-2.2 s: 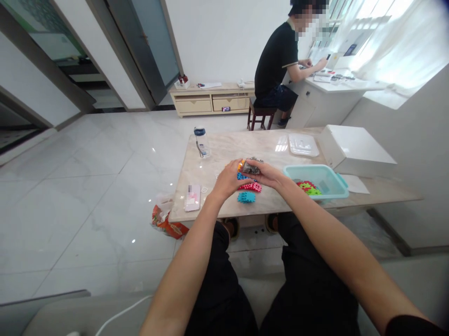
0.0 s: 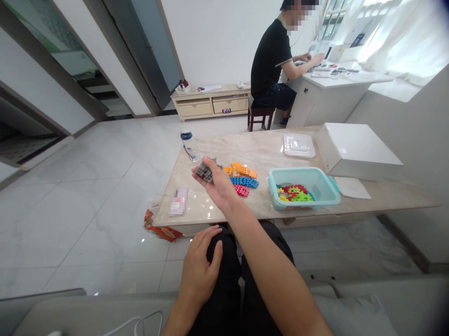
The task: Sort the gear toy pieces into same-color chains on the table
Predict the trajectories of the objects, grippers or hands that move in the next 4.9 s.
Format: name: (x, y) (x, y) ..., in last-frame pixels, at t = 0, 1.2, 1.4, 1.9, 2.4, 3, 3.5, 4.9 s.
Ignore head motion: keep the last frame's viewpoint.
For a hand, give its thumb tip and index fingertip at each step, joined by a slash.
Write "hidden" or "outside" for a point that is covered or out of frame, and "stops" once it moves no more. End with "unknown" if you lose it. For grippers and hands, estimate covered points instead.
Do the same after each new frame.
stack of gray gears: (206, 171) (217, 174) (218, 175) (217, 175) (218, 175) (218, 175) (218, 175) (229, 192)
left hand: (219, 242)/(223, 231) (215, 240)/(219, 230) (217, 240)/(221, 230) (216, 241)/(220, 230) (216, 240)/(220, 230) (215, 240)/(219, 230) (215, 240)/(219, 230) (217, 189)/(233, 190)
right hand: (202, 157)/(206, 161) (214, 160)/(215, 166) (215, 161)/(215, 165) (214, 160)/(214, 166) (214, 161)/(214, 166) (215, 161)/(215, 165) (215, 160)/(215, 166) (220, 203)/(221, 183)

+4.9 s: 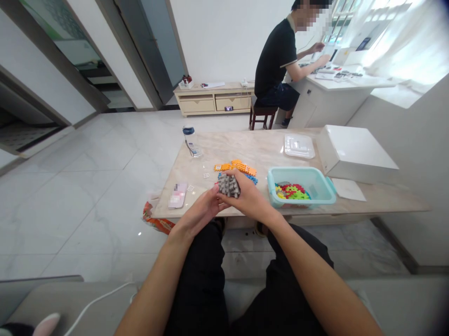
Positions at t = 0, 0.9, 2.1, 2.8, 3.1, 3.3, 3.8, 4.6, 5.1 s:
stack of gray gears: (229, 186) (225, 198) (199, 185) (202, 182) stops
gray gear piece: (284, 183) (284, 183) (284, 183) (284, 183) (284, 183) (284, 183) (284, 183) (284, 182) (295, 165)
left hand: (218, 182)/(232, 184) (233, 195)/(236, 193) (218, 245)/(219, 230) (207, 231)/(211, 224) (198, 227)/(199, 223) (209, 219)/(210, 217) (259, 183)/(252, 181) (256, 221)/(252, 213) (248, 198)/(244, 197)
right hand: (220, 196)/(222, 177) (224, 210)/(217, 191) (201, 191)/(195, 185) (213, 184)/(210, 168) (244, 177)/(242, 168) (268, 179)/(264, 173) (299, 181)/(297, 179) (285, 186)/(283, 182) (298, 167)/(300, 169)

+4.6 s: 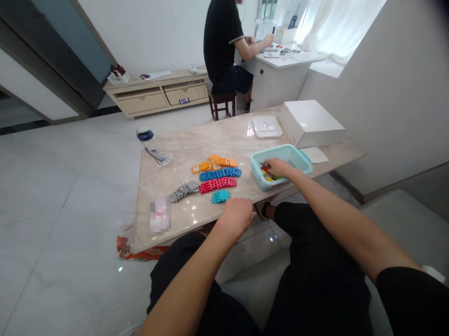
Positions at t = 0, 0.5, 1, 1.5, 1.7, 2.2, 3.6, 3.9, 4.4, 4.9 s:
gray gear piece: (266, 166) (274, 148) (223, 172) (193, 187) (193, 189) hidden (196, 187) stops
stack of lime green gears: (271, 177) (271, 177) (271, 177) (271, 177) (271, 177) (271, 177) (277, 169) (280, 172) (278, 167) (249, 148)
left hand: (256, 214)/(248, 208) (242, 195)/(236, 194) (219, 165)/(226, 174) (192, 186)/(192, 192) (191, 190)/(191, 196) (217, 174)/(213, 180) (237, 178)/(232, 181) (237, 176)/(232, 181) (237, 177)/(233, 183) (230, 152)/(232, 159)
right hand: (268, 170)/(264, 166) (277, 149)/(278, 150) (228, 175)/(224, 173) (247, 170)/(243, 164) (256, 169)/(252, 164) (283, 160)/(283, 155) (278, 176)/(283, 171) (281, 177)/(284, 173) (281, 171)/(282, 166) (249, 156)/(253, 153)

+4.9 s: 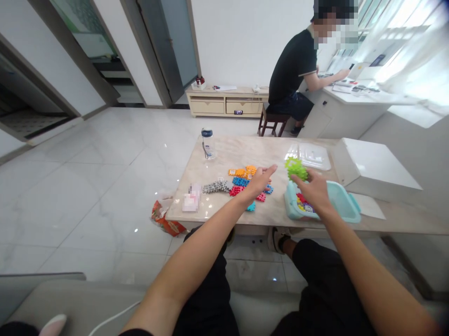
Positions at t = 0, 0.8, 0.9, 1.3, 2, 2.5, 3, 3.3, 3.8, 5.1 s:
stack of lime green gears: (295, 168) (239, 171) (241, 172) (248, 169) (255, 169) (261, 169) (254, 181) (254, 184) (258, 178) (259, 176)
left hand: (275, 165)/(273, 172) (232, 162)/(240, 167) (235, 161)/(242, 166) (239, 160)/(248, 166) (248, 163)/(252, 168) (255, 163)/(257, 169) (252, 178)/(244, 185) (255, 181)/(245, 187) (258, 168)/(262, 176) (260, 171)/(260, 178)
right hand: (290, 175)/(296, 174) (240, 178)/(235, 167) (242, 176)/(237, 166) (245, 172)/(246, 166) (248, 170)/(247, 165) (256, 162)/(255, 166) (247, 191)/(250, 169) (247, 191)/(250, 184) (248, 184)/(253, 177) (252, 181)/(253, 170)

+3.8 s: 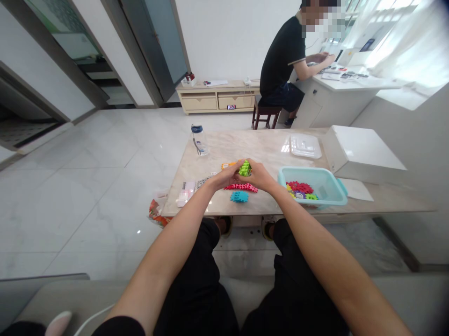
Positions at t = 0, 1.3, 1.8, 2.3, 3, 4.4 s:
stack of lime green gears: (244, 169) (245, 168) (240, 166) (213, 165) (204, 164) (211, 166)
left hand: (246, 160)/(251, 168) (247, 163)/(249, 169) (244, 170)/(240, 171) (217, 166)/(215, 168) (206, 165)/(198, 164) (214, 167)/(207, 164)
right hand: (238, 177)/(242, 169) (242, 173)/(243, 162) (241, 173)/(239, 165) (234, 170)/(236, 165) (245, 169)/(244, 167) (240, 176)/(242, 177)

